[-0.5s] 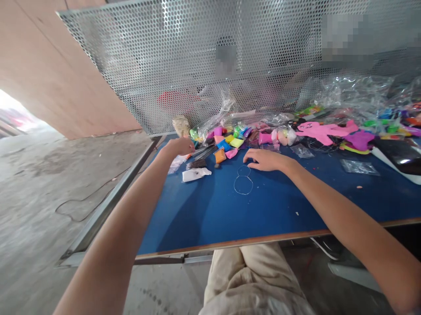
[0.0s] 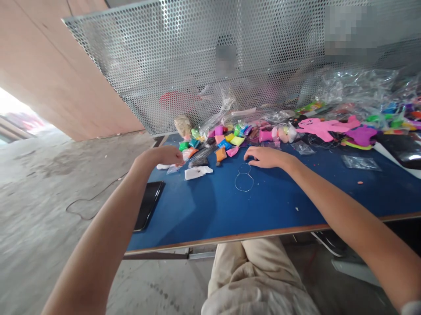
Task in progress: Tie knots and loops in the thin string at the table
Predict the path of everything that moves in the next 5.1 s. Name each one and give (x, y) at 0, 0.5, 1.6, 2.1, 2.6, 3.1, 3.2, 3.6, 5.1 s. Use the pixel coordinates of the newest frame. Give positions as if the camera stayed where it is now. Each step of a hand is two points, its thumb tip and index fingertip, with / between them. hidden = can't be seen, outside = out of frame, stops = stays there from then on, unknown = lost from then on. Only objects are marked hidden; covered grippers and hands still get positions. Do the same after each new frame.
long thin clear stick: hidden hidden (245, 133) (246, 136) (246, 139) (245, 140) (244, 141) (235, 154) (233, 157)
left hand: (182, 163)/(178, 166) (202, 168)/(198, 174) (232, 166)/(232, 167) (228, 168)/(229, 167) (226, 167)/(227, 167) (227, 169)/(226, 169) (227, 164)/(226, 165) (230, 165)/(231, 168) (230, 165)/(231, 169)
right hand: (251, 164)/(246, 163) (235, 161)/(229, 160) (239, 148)/(239, 151) (240, 149)/(239, 150) (245, 142)/(245, 144) (244, 143)/(244, 145) (241, 145)/(241, 148) (237, 152)/(236, 156) (233, 162)/(232, 164)

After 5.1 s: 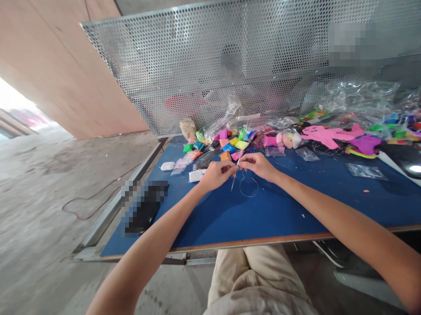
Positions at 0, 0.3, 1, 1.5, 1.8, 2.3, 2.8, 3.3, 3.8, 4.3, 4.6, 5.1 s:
thin white looped string: (249, 184) (249, 184) (249, 184) (249, 184) (247, 186) (247, 164) (244, 172) (241, 177) (241, 179) (243, 160) (248, 169) (245, 170)
long thin clear stick: (239, 160) (239, 160) (271, 153) (268, 149) (266, 146) (263, 141) hidden hidden hidden hidden hidden hidden
left hand: (237, 168)/(238, 172) (237, 168)/(238, 172) (217, 160)/(215, 160) (244, 186)/(243, 185) (240, 184)/(241, 184) (235, 160)/(240, 165) (236, 164)/(236, 169) (239, 170)/(238, 176) (238, 172)/(237, 178) (231, 160)/(232, 163) (237, 167)/(236, 172) (244, 177)/(239, 162)
right hand: (240, 165)/(239, 167) (240, 165)/(239, 167) (269, 145)/(271, 150) (251, 169)/(250, 162) (251, 181)/(252, 174) (251, 152)/(260, 161) (244, 179)/(235, 156) (247, 184)/(241, 168) (247, 183)/(241, 172) (256, 163)/(261, 132) (249, 178)/(243, 149) (249, 172)/(241, 161)

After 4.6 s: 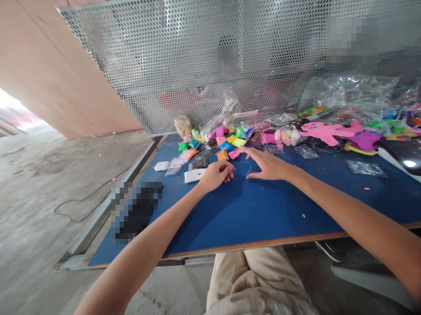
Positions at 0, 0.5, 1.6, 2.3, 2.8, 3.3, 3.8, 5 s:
left hand: (235, 167)/(234, 172) (242, 177)/(236, 161) (240, 179)/(232, 168) (235, 177)/(232, 167) (232, 179)/(235, 164) (234, 179)/(236, 164) (233, 178)/(235, 164) (238, 171)/(236, 175)
right hand: (248, 178)/(241, 147) (248, 172)/(239, 160) (249, 169)/(239, 155) (250, 159)/(249, 167) (251, 160)/(253, 169) (252, 161)/(256, 169) (253, 160)/(257, 169) (251, 165)/(250, 168)

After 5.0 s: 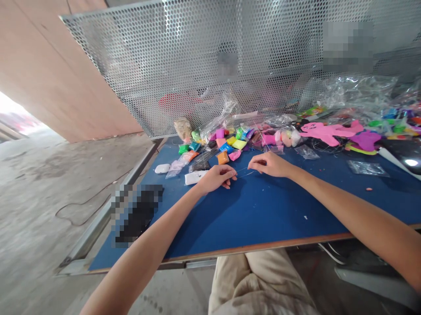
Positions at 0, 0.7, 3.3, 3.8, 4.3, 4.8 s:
thin white looped string: (245, 174) (243, 176) (240, 170) (242, 171) (240, 172) (243, 159)
right hand: (251, 166)/(251, 169) (250, 168)/(254, 174) (252, 165)/(250, 168) (253, 165)/(252, 169) (250, 167)/(249, 169) (261, 148)/(258, 143)

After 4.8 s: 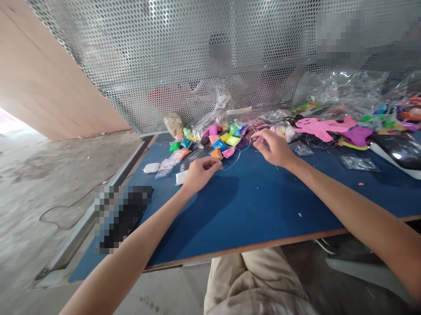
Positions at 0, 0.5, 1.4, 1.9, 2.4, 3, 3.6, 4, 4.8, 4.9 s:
thin white looped string: (236, 157) (237, 150) (236, 155) (240, 160) (240, 164) (236, 175) (228, 181) (231, 179) stops
left hand: (222, 164)/(222, 167) (220, 158)/(221, 160) (225, 161)/(227, 161) (230, 164)/(231, 165) (233, 165)/(233, 167) (233, 167)/(232, 163) (231, 167)/(229, 168) stops
right hand: (255, 145)/(251, 141) (263, 141)/(265, 144) (250, 143)/(250, 144) (249, 144)/(250, 141) (247, 146)/(249, 146) (240, 159)/(242, 155) (236, 168)/(232, 166) (237, 163)/(234, 164) (236, 169)/(235, 165) (236, 168)/(235, 165)

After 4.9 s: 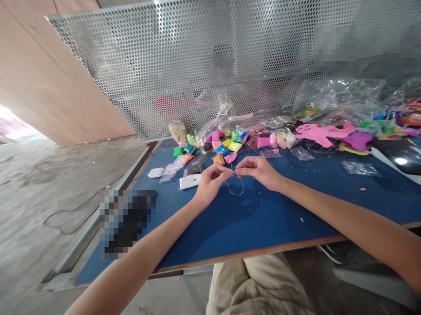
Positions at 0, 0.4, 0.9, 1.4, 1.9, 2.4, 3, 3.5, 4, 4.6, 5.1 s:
thin white looped string: (235, 186) (236, 185) (244, 180) (243, 181) (240, 183) (243, 180) (245, 180) (243, 182) (239, 181) stops
left hand: (232, 172)/(229, 175) (232, 172)/(228, 175) (233, 172)/(231, 172) (233, 173)/(234, 174) (231, 172)/(231, 175) (232, 173)/(233, 174) (233, 173)/(232, 173) (230, 181)/(234, 174) (227, 179)/(233, 177) (229, 178)/(233, 177) (234, 175)/(233, 174)
right hand: (238, 173)/(237, 170) (238, 173)/(235, 170) (238, 171)/(237, 168) (238, 171)/(236, 170) (240, 167)/(239, 170) (238, 171)/(236, 174) (238, 173)/(238, 176) stops

